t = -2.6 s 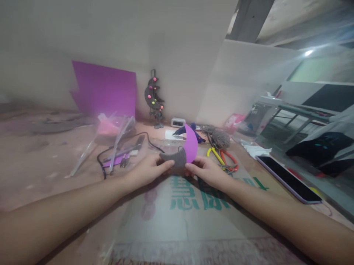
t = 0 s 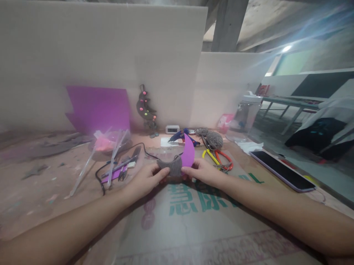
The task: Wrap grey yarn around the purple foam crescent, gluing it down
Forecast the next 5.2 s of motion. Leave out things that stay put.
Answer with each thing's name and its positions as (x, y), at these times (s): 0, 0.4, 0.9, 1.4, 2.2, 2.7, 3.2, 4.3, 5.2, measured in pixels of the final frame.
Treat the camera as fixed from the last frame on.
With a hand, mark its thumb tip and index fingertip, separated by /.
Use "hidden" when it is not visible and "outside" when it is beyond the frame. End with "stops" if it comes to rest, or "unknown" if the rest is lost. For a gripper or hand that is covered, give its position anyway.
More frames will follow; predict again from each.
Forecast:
purple foam crescent partly wrapped in grey yarn: (182, 162) (183, 161) (185, 162) (184, 160) (185, 160) (183, 169) (179, 166) (177, 168) (170, 163)
left hand: (171, 168)/(164, 181) (168, 166)/(164, 179) (166, 168)/(168, 157) (165, 170)/(170, 164) (168, 168)/(166, 175) (165, 168)/(168, 163) (164, 165)/(165, 155) (165, 162)/(163, 169) (158, 156)/(157, 163)
right hand: (179, 170)/(183, 176) (180, 165)/(184, 173) (182, 163)/(189, 170) (183, 161)/(187, 168) (183, 160)/(187, 167) (184, 169)/(184, 166) (188, 161)/(186, 158) (185, 163)/(181, 154) (184, 172)/(182, 169)

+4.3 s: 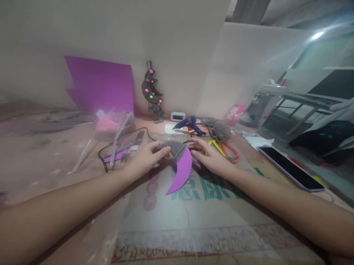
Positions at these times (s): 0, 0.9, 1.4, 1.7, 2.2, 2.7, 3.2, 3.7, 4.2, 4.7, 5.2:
purple foam crescent partly wrapped in grey yarn: (182, 155) (175, 150) (177, 152) (177, 152) (178, 152) (179, 153) (181, 158) (176, 163) (176, 165) stops
grey yarn strand: hidden hidden (175, 183) (176, 181) (172, 172) (172, 173) (185, 192) (183, 191) stops
left hand: (170, 148)/(168, 155) (163, 141)/(161, 148) (166, 144)/(163, 150) (167, 144)/(163, 151) (167, 145)/(164, 151) (168, 146)/(166, 151) (171, 150)/(169, 155) (170, 148)/(164, 160) (174, 156)/(169, 164) stops
right hand: (191, 151)/(187, 141) (188, 160)/(186, 157) (194, 180)/(190, 176) (198, 193)/(184, 183) (195, 197)/(175, 191) (192, 190)/(178, 191) (191, 155)/(191, 157) (186, 161)/(187, 166) (185, 162)/(187, 170) (185, 160)/(188, 170) (187, 157)/(188, 170)

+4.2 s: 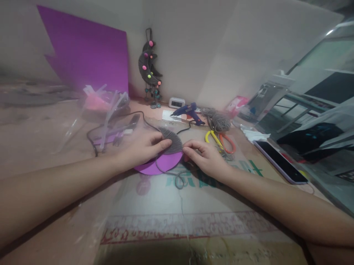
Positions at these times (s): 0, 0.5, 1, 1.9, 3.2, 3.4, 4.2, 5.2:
left hand: (171, 142)/(166, 151) (172, 143)/(166, 151) (172, 143)/(166, 150) (172, 143)/(163, 151) (172, 141)/(166, 150) (172, 141)/(164, 151) (169, 134)/(162, 146) (168, 133)/(161, 145)
right hand: (183, 149)/(184, 157) (183, 148)/(185, 158) (186, 145)/(185, 158) (186, 144)/(186, 159) (181, 155)/(181, 156) (181, 155)/(182, 158) (180, 154)/(183, 159) (192, 138)/(191, 140)

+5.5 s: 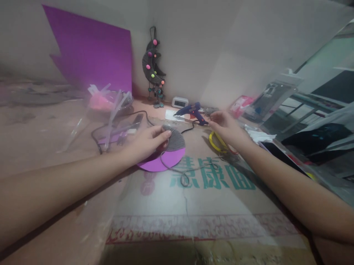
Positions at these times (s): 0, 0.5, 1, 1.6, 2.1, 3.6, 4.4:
blue hot glue gun: (191, 110) (190, 111) (208, 105) (205, 146) (199, 155) stops
left hand: (171, 133)/(164, 143) (171, 133)/(164, 142) (169, 131)/(163, 139) (167, 128)/(165, 133) stops
right hand: (209, 122)/(211, 117) (192, 118)/(192, 114) (199, 111)/(199, 111) (199, 152)/(203, 150) (193, 162)/(198, 160) stops

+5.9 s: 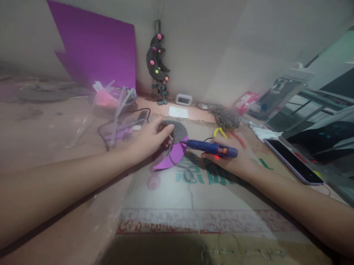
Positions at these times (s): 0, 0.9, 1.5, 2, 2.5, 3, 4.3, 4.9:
blue hot glue gun: (212, 149) (213, 145) (216, 143) (216, 139) (220, 115) (195, 106) stops
grey yarn strand: (187, 172) (187, 172) (187, 172) (187, 172) (187, 172) (187, 172) (196, 138) (190, 138)
right hand: (202, 154)/(209, 153) (204, 150)/(218, 152) (207, 147)/(220, 148) (208, 143)/(216, 145) (214, 119)/(214, 123) (194, 110)/(197, 110) (206, 134)/(205, 138) (193, 138)/(188, 123)

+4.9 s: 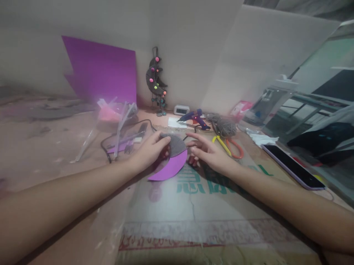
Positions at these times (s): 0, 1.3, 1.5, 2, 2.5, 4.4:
purple foam crescent partly wrapped in grey yarn: (178, 154) (181, 154) (182, 151) (182, 152) (182, 153) (183, 148)
left hand: (172, 140)/(168, 143) (172, 139)/(170, 143) (172, 137)/(170, 142) (178, 144)/(171, 155) (181, 153)/(176, 156) (173, 141)/(173, 142)
right hand: (191, 148)/(186, 133) (197, 142)/(196, 136) (194, 144)/(195, 153) (188, 150)/(193, 159) (188, 152)/(192, 161) (189, 148)/(193, 157)

